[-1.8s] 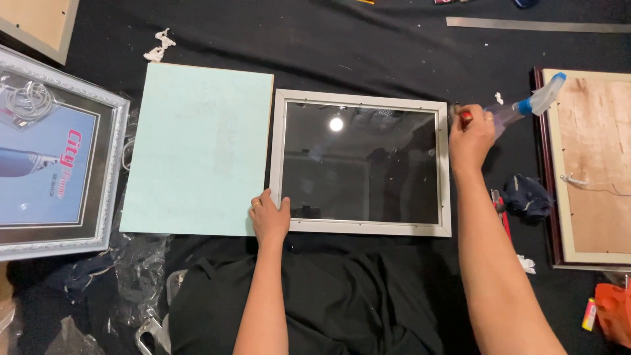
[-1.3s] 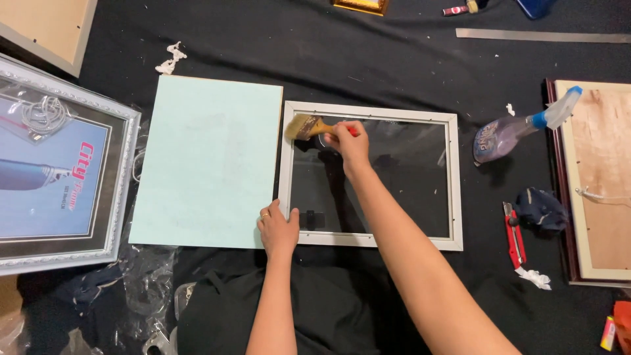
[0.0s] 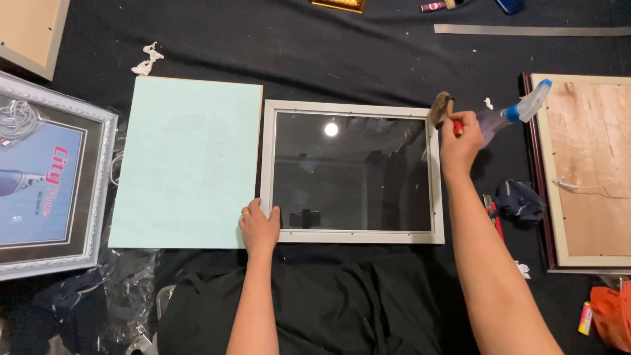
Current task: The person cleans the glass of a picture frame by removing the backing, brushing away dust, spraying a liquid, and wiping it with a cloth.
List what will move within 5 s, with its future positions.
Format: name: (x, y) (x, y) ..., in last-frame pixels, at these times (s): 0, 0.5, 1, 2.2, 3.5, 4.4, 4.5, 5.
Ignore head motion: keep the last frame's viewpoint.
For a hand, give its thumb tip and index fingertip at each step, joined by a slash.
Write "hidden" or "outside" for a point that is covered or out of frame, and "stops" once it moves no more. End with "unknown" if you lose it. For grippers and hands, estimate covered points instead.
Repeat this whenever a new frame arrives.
paintbrush with red-tipped wooden handle: (448, 114) (433, 142) (439, 200) (453, 226) (277, 212) (463, 209) (440, 212) (312, 210)
left hand: (275, 209)/(259, 203) (275, 208)/(259, 202) (276, 212)/(258, 203) (272, 216)/(257, 208) (220, 209)/(233, 205) (238, 206)/(246, 208) stops
right hand: (450, 122)/(452, 118) (436, 147)/(437, 142) (441, 213)/(443, 207) (459, 218)/(460, 210) (284, 195)/(287, 193) (463, 195)/(475, 195) (442, 196)/(455, 199) (308, 203)/(319, 204)

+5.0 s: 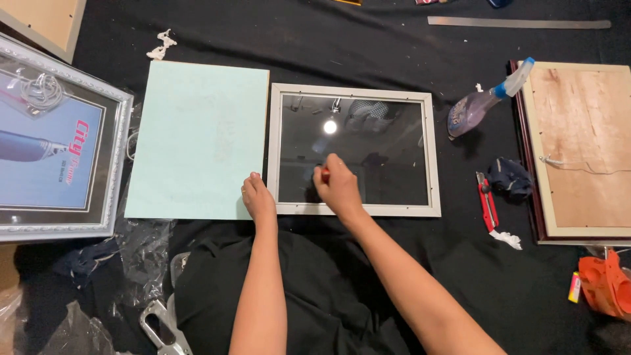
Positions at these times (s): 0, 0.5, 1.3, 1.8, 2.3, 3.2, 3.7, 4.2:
paintbrush with red-tipped wooden handle: (321, 177) (331, 161) (392, 142) (289, 133) (397, 135) (315, 113) (365, 110) (432, 96)
left hand: (251, 174)/(260, 178) (259, 174)/(264, 179) (270, 174)/(268, 180) stops
right hand: (317, 171)/(328, 173) (344, 148)/(350, 152) (388, 136)/(397, 138) (294, 121)/(301, 126) (411, 120)/(417, 123) (307, 108)/(315, 110) (385, 95)/(388, 100) (423, 95)/(434, 92)

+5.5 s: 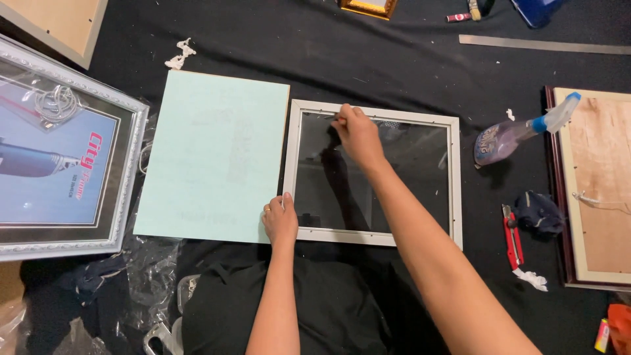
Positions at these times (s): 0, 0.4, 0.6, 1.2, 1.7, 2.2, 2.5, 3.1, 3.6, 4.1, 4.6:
paintbrush with red-tipped wooden handle: (338, 120) (312, 115) (316, 106) (316, 204) (356, 217) (504, 231) (533, 250) (475, 223) (472, 219) (487, 198) (475, 198)
white picture frame with glass: (373, 173) (373, 172) (373, 172) (374, 175) (378, 180) (378, 187) (378, 187) (378, 187) (378, 182) (376, 180) (371, 175)
left hand: (286, 194)/(282, 200) (286, 194)/(282, 200) (285, 194)/(282, 200) (275, 193)/(278, 199) (258, 213)/(265, 212) (259, 232)/(264, 228) (264, 251)/(271, 245) (270, 231)/(270, 222) (273, 214)/(272, 210) (287, 214)/(280, 205) (294, 217)/(283, 203)
right hand: (335, 125)/(344, 124) (311, 122)/(319, 116) (313, 118)/(322, 111) (318, 232)/(319, 224) (366, 208)/(371, 204) (514, 228)/(525, 231) (559, 261)/(564, 257) (504, 224)/(506, 217) (485, 217)/(486, 213) (470, 207)/(474, 203) (461, 223)/(459, 209)

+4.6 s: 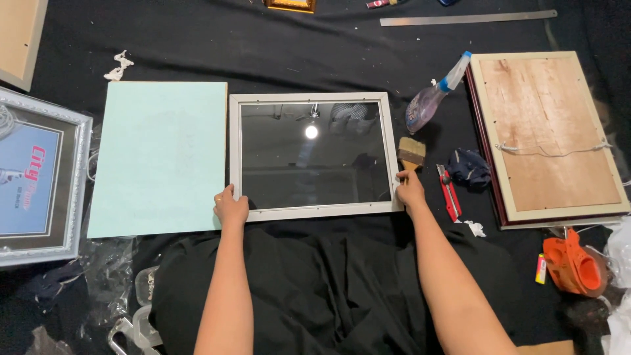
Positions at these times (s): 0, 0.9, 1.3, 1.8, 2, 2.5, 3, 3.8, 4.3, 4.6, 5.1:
spray bottle with blue nozzle: (429, 103) (429, 103) (426, 101) (444, 139) (431, 184) (385, 212) (356, 212) (389, 203) (431, 116) (431, 112) (426, 114)
right hand: (403, 187)/(400, 175) (416, 163)/(425, 153) (422, 90)/(459, 86) (468, 108)/(483, 103) (443, 132)/(450, 138) (360, 172)/(373, 172) (328, 191)/(335, 186) (369, 162)/(381, 175) (439, 99)/(459, 95) (441, 92)/(464, 89) (461, 172)/(472, 171)

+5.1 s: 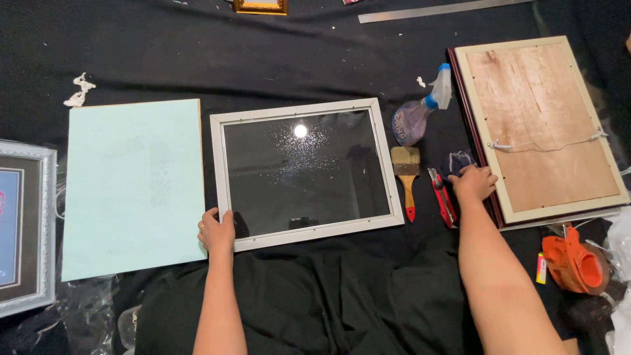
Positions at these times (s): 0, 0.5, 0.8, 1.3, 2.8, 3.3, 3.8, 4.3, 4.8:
dark blue wiping cloth: (459, 166) (483, 170) (461, 186) (304, 244) (340, 190) (239, 218) (359, 195) (281, 206) (290, 214)
left hand: (228, 212)/(216, 213) (224, 216)/(215, 214) (259, 220)/(249, 210) (309, 239)/(304, 223) (226, 230)/(216, 211) (225, 228)/(216, 210) (226, 228)/(219, 223) stops
right hand: (455, 173)/(467, 171) (510, 154)/(513, 157) (481, 167)/(478, 163) (327, 224)/(326, 224) (344, 193)/(349, 176) (249, 227)/(238, 216) (368, 199)/(365, 189) (292, 212)/(286, 202) (306, 211)/(299, 209)

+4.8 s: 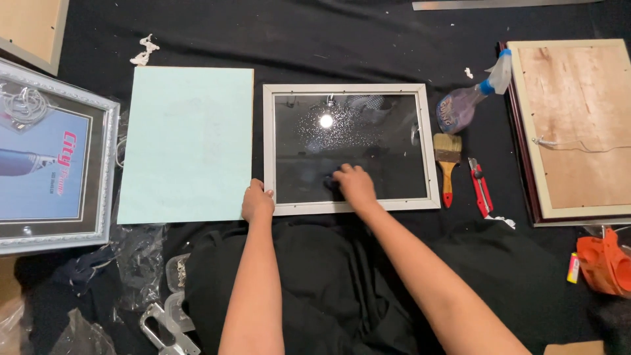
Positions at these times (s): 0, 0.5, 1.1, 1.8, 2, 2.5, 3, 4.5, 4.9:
dark blue wiping cloth: (334, 182) (394, 169) (293, 187) (383, 187) (339, 191) (309, 189) (278, 189) (284, 184) (317, 162)
right hand: (344, 185)/(338, 182) (397, 175)/(394, 164) (303, 192)/(296, 192) (391, 190)/(385, 186) (349, 194)/(342, 190) (317, 196)/(310, 197) (288, 199)/(284, 199) (295, 188)/(286, 183) (327, 165)/(317, 158)

